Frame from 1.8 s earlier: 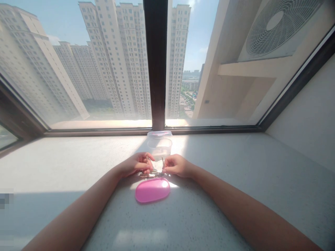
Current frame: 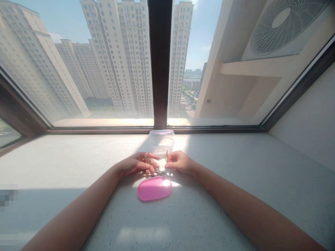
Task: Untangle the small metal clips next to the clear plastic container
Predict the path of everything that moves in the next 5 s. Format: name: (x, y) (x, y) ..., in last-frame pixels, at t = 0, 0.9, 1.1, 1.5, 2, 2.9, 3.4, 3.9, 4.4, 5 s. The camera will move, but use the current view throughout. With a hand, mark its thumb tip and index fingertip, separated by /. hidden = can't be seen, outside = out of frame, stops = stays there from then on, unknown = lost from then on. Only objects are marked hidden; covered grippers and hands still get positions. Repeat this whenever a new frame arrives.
left hand: (151, 169)/(158, 160) (150, 170)/(153, 161) (151, 170)/(151, 163) (152, 170)/(153, 163) (152, 169)/(154, 163) (153, 169)/(154, 163) (153, 169)/(154, 163) (153, 169)/(154, 163) stops

